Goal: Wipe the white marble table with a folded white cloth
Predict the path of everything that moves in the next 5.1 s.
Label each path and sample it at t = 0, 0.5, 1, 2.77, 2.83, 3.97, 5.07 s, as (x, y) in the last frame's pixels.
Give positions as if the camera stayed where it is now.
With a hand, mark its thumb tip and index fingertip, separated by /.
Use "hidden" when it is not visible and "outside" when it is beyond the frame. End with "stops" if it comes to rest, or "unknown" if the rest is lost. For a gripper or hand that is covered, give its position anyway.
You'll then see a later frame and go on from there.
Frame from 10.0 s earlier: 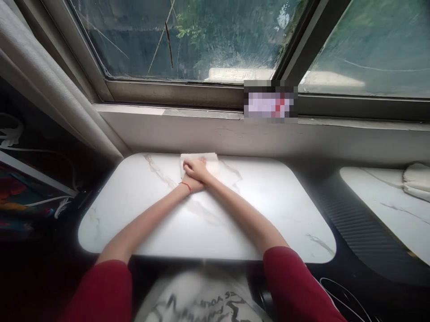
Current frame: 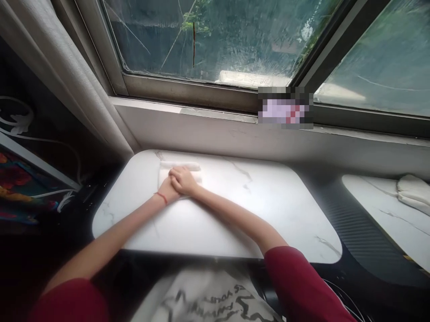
folded white cloth: (180, 177) (136, 221) (142, 185) (215, 206) (221, 202) (230, 160) (279, 222)
left hand: (181, 185)/(186, 182) (135, 235)/(148, 222) (141, 194)/(148, 179) (221, 222)/(227, 210) (222, 219)/(228, 207) (234, 168)/(239, 159) unknown
right hand: (172, 178)/(170, 179) (116, 234)/(122, 229) (122, 188)/(126, 187) (210, 213)/(206, 211) (215, 205)/(210, 204) (230, 155)/(224, 156) (275, 224)/(266, 222)

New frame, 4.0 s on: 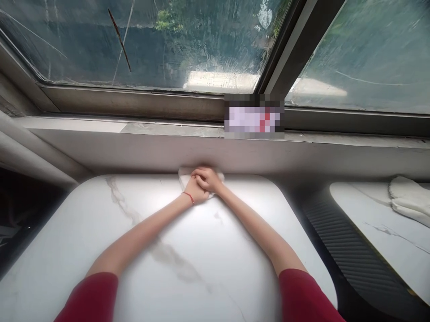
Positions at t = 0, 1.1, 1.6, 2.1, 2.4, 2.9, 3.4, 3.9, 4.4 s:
folded white cloth: (201, 182) (251, 283) (254, 228) (255, 195) (253, 184) (254, 182) (267, 242) (275, 301) (224, 219)
right hand: (198, 177)/(192, 179) (245, 286)/(235, 282) unknown

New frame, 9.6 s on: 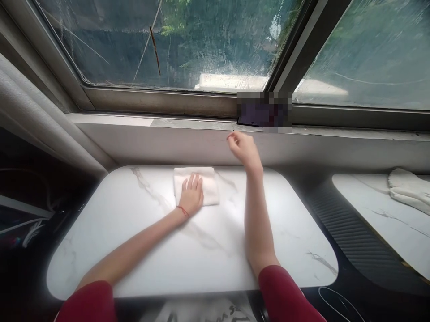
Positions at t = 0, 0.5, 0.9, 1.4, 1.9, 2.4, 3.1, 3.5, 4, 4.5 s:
folded white cloth: (196, 186) (196, 186) (196, 187) (197, 185) (172, 214) (136, 277) (175, 181) (188, 206) (209, 261) (211, 186)
left hand: (201, 191)/(201, 179) (201, 191)/(201, 179) (201, 191)/(201, 179) (201, 188)/(203, 178) (179, 217)/(182, 204) (143, 261)/(149, 259) (172, 190)/(172, 180) (176, 197)/(177, 200) (201, 231)/(201, 237) (196, 217)/(202, 206)
right hand: (230, 141)/(225, 143) (239, 137)/(238, 127) (236, 135)/(235, 125) (197, 168)/(195, 171) (173, 204)/(172, 202) (151, 268)/(149, 257) (189, 181)/(183, 178) (201, 199)/(198, 200) (215, 241)/(220, 249) (205, 192)/(209, 175)

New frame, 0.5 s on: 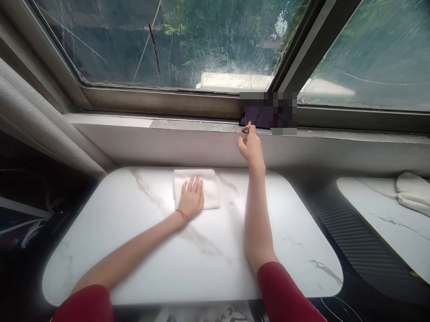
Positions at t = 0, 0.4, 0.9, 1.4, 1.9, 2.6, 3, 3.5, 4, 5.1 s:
folded white cloth: (196, 189) (196, 189) (198, 187) (171, 217) (132, 284) (175, 184) (188, 210) (208, 269) (212, 188) (262, 262)
left hand: (201, 194)/(202, 181) (201, 194)/(202, 181) (201, 191)/(203, 180) (178, 221)/(182, 207) (140, 268)/(147, 265) (171, 192)/(172, 183) (176, 201)/(177, 203) (201, 237)/(200, 243) (195, 222)/(202, 209) (230, 269)/(240, 260)
right hand: (242, 140)/(240, 129) (239, 137)/(238, 127) (198, 171)/(196, 173) (173, 208)/(171, 205) (148, 277)/(147, 263) (189, 184)/(184, 180) (202, 203)/(199, 204) (215, 248)/(220, 257) (205, 195)/(210, 178) (258, 259)/(265, 251)

